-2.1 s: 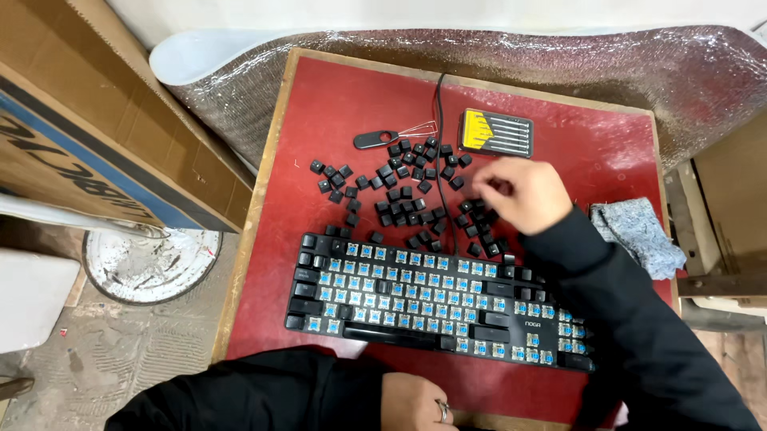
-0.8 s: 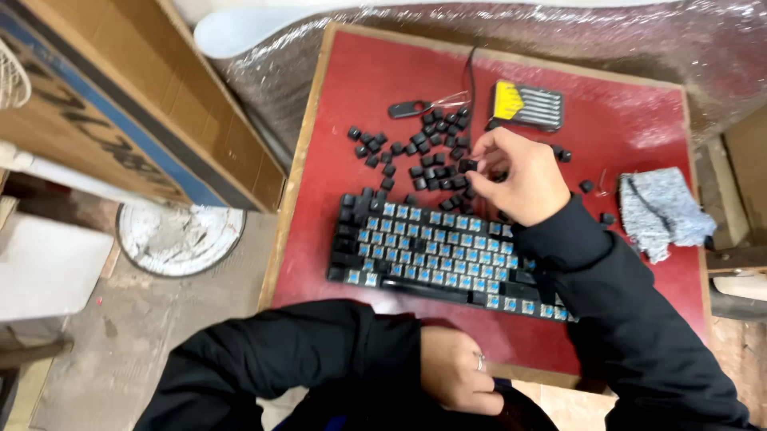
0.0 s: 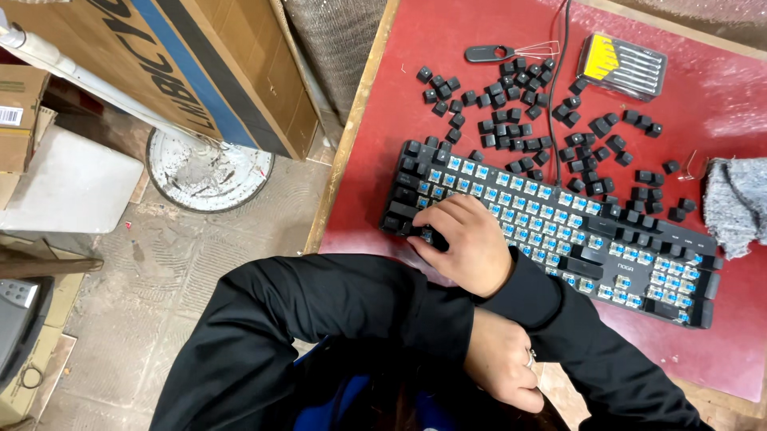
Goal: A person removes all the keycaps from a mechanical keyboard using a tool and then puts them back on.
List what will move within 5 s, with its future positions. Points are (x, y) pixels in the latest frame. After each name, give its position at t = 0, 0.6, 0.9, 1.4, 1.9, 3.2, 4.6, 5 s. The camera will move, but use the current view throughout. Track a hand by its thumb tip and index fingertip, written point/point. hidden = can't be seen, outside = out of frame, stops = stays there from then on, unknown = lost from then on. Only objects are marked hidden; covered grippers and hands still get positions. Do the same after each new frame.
left hand: (532, 378)/(522, 387) (394, 256)/(391, 258) (407, 259)/(405, 253) (402, 257)/(397, 255) (394, 240)/(385, 244) (473, 84)/(473, 92) (468, 93)/(468, 98) (452, 108)/(425, 133)
right hand: (407, 235)/(417, 226) (415, 235)/(418, 217) (414, 233)/(418, 207) (412, 239)/(423, 213) (607, 237)/(612, 246) (627, 259)/(632, 265) stops

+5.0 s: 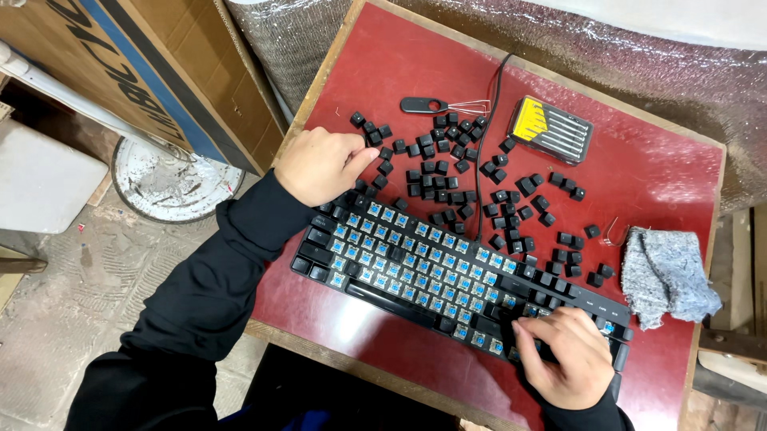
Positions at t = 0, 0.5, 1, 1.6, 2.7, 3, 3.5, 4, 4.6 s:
black keycap: hidden hidden hidden hidden (444, 194) (435, 173) (373, 199) (376, 202) (385, 207)
left hand: (373, 149)/(345, 170) (415, 209)/(407, 210) (418, 216)/(418, 212) (416, 190)/(456, 184) (433, 194)/(443, 191) (437, 184)/(442, 176) (382, 209)/(381, 196) (389, 212)/(385, 199) (389, 213)/(388, 206)
right hand: (516, 321)/(520, 328) (515, 321)/(520, 327) (516, 320)/(519, 325) (512, 317)/(516, 323) (516, 314)/(520, 319) (517, 314)/(520, 319) (515, 306)/(518, 313) stops

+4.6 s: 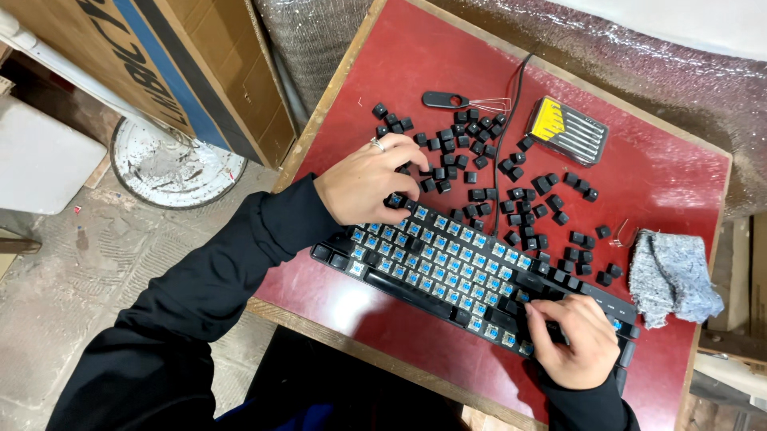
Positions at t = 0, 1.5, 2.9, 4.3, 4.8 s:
black keycap: (397, 129) (397, 129) (397, 129) (378, 206) (375, 209)
left hand: (409, 209)/(408, 202) (373, 123)/(375, 129) (380, 126)/(381, 140) (392, 218)/(392, 207) (389, 225)/(388, 214)

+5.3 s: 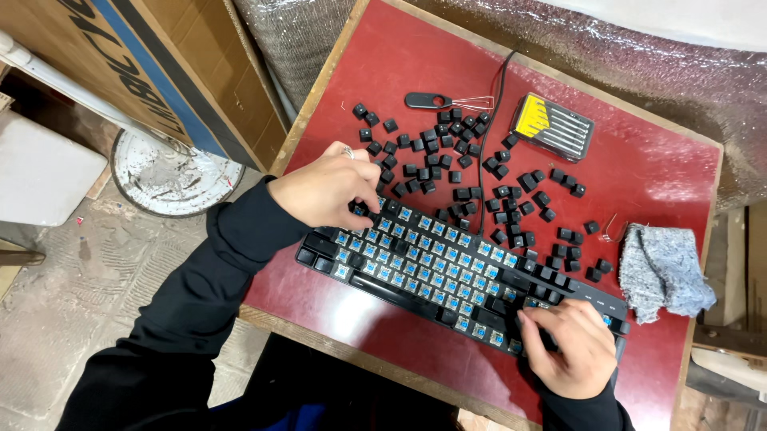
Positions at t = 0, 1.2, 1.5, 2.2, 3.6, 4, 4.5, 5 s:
black keycap: (366, 135) (366, 135) (366, 135) hidden (366, 127) (371, 166) (390, 208) (394, 209)
left hand: (372, 226)/(372, 217) (347, 123)/(349, 131) (344, 121)/(347, 126) (358, 132)/(354, 142) (360, 132)/(362, 130) (390, 172)/(391, 173) (403, 213)/(400, 207) (401, 213)/(397, 213)

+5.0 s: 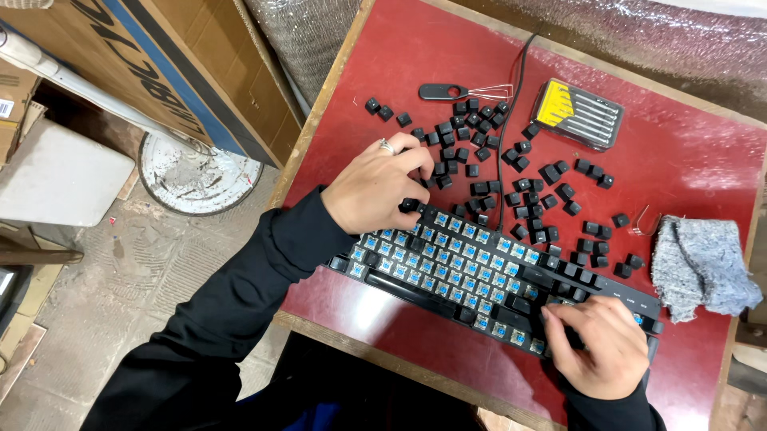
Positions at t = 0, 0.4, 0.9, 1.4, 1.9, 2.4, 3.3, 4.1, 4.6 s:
black keycap: (373, 105) (373, 105) (373, 105) (372, 103) (372, 105) (386, 183) (391, 194) stops
left hand: (418, 209)/(414, 209) (393, 147)/(394, 126) (370, 111)/(368, 92) (381, 111)/(368, 99) (377, 107)/(367, 102) (400, 198)/(399, 193) (390, 196)/(383, 193) (397, 201)/(397, 194) (392, 127)/(396, 129)
right hand: (546, 305)/(550, 314) (549, 303)/(553, 312) (542, 302)/(544, 311) (538, 296)/(542, 303) (536, 292)/(540, 298) (541, 295)/(547, 303) stops

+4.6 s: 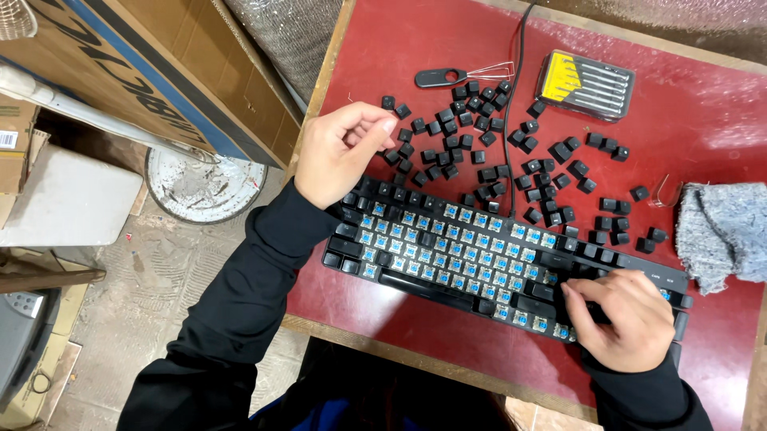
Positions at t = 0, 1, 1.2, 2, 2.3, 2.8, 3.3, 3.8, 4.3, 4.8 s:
black keycap: (570, 232) (570, 232) (570, 232) (570, 232) (531, 215) (529, 217) hidden hidden hidden hidden
black keycap: hidden hidden hidden hidden hidden hidden (484, 102) (492, 129) (519, 127) (454, 212)
left hand: (391, 124)/(396, 125) (322, 79)/(346, 94) (310, 79)/(337, 94) (344, 100)/(365, 110) (350, 95)/(376, 106) (349, 97)/(378, 114) (318, 88)/(348, 100) (321, 85)/(349, 98) (313, 81)/(344, 98) (314, 83)/(345, 97)
right hand: (568, 280)/(572, 290) (681, 273)/(685, 286) (699, 279)/(705, 294) (611, 202)/(611, 200) (544, 228)/(534, 214) (545, 239)/(533, 227) (500, 97)/(485, 100) (500, 129)/(498, 122) (521, 127)/(523, 114) (460, 215)/(459, 203)

